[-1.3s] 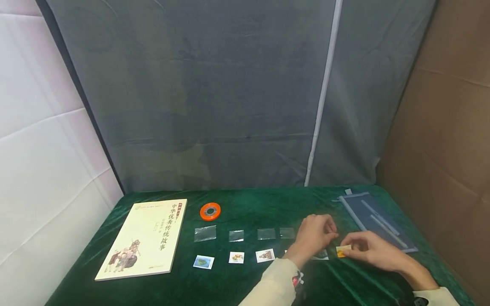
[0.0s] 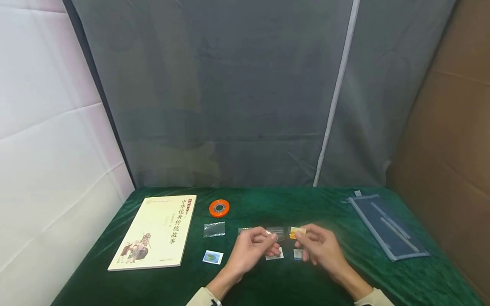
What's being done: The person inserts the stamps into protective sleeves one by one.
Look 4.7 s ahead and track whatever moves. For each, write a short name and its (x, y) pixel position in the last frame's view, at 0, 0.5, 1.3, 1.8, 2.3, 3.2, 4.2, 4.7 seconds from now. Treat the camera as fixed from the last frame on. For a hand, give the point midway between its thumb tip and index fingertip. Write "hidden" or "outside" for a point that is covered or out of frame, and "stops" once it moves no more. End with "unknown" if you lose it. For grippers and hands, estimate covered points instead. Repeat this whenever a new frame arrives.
yellow-orange stamp: (297, 233) (296, 236) (295, 235) (293, 238) (295, 237) (293, 240) stops
clear plastic sleeve: (274, 233) (277, 239) (274, 236) (277, 241) (277, 241) (278, 242) stops
right hand: (284, 234) (286, 239) (287, 240) (285, 244) (286, 243) (285, 244) stops

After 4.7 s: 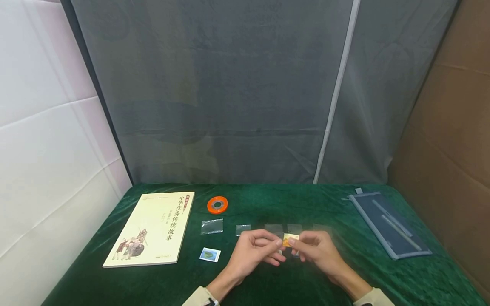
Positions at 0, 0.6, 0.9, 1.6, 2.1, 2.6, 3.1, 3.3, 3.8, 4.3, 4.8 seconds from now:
yellow-orange stamp: (290, 241) (290, 241) (288, 242) (284, 241) (281, 240) (282, 240) (290, 241) (301, 239) (340, 242) (351, 249) (352, 249)
clear plastic sleeve: (279, 242) (279, 242) (279, 242) (280, 241) (280, 240) (281, 240) (288, 241) (300, 239) (338, 242) (350, 249) hidden
left hand: (271, 241) (269, 241) (271, 241) (270, 240) (273, 242) (275, 241) (278, 236) (289, 233) (321, 236) (333, 243) (320, 229)
right hand: (281, 244) (280, 245) (279, 247) (279, 241) (277, 243) (279, 244) (285, 240) (293, 233) (326, 233) (337, 246) (323, 244)

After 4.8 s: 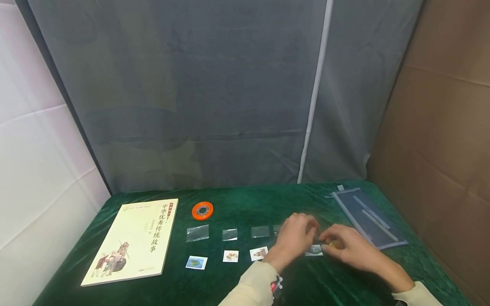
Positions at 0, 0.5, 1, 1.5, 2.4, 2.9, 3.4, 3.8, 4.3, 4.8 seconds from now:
blue-grey landscape stamp: (314, 250) (315, 250) (313, 244) (292, 235) (270, 235) (271, 234) (272, 234) (270, 237) (268, 239) (267, 239)
clear plastic sleeve: hidden (309, 230) (307, 229) (284, 229) (251, 243) stops
left hand: (305, 227) (298, 226) (296, 221) (271, 222) (241, 239) (241, 239) (239, 236) stops
right hand: (309, 243) (307, 250) (306, 245) (283, 237) (265, 240) (267, 240) (268, 241) (266, 243) (263, 245) (263, 245)

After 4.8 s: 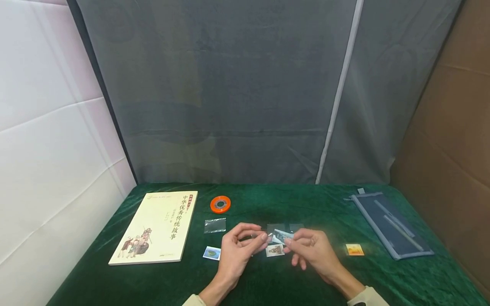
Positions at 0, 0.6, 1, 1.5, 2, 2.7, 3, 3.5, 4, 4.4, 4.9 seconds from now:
blue-grey landscape stamp: (283, 236) (282, 238) (281, 239) (282, 240) (283, 242) (283, 244) (281, 244) (278, 241) (276, 242) stops
clear plastic sleeve: (266, 237) (268, 238) (269, 239) (271, 239) (271, 241) (273, 242) stops
left hand: (252, 231) (255, 233) (256, 234) (258, 235) (262, 240) (262, 242) (263, 241) (262, 240) (266, 242) stops

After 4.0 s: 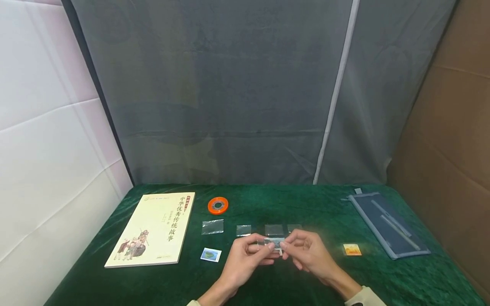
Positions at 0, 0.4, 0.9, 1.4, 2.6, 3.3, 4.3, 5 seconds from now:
blue-grey landscape stamp: (274, 243) (273, 244) (273, 245) (274, 247) (326, 250) hidden hidden (330, 251)
white and blue picture stamp: hidden hidden hidden hidden hidden (301, 251) (296, 234) (282, 241)
clear plastic sleeve: (272, 243) (272, 244) (272, 245) (273, 247) (325, 250) hidden hidden (330, 251)
clear plastic sleeve: (294, 228) (294, 228) (294, 228) (294, 228) hidden (297, 230) (280, 232) (265, 239)
left hand: (264, 243) (266, 243) (265, 243) (268, 244) (305, 242) (284, 223) (271, 225) (257, 236)
right hand: (272, 245) (271, 247) (270, 249) (271, 244) (318, 243) (291, 250) (284, 235) (269, 244)

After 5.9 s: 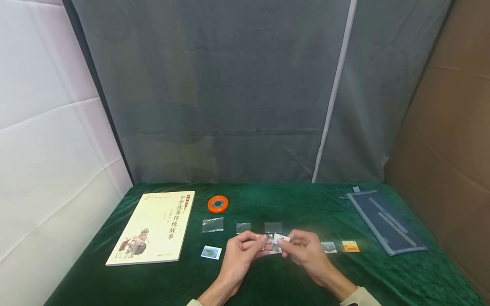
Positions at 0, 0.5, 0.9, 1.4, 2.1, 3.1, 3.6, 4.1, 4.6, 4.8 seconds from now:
white and blue picture stamp: (281, 240) (281, 239) (281, 239) (279, 242) (278, 245) (271, 244) stops

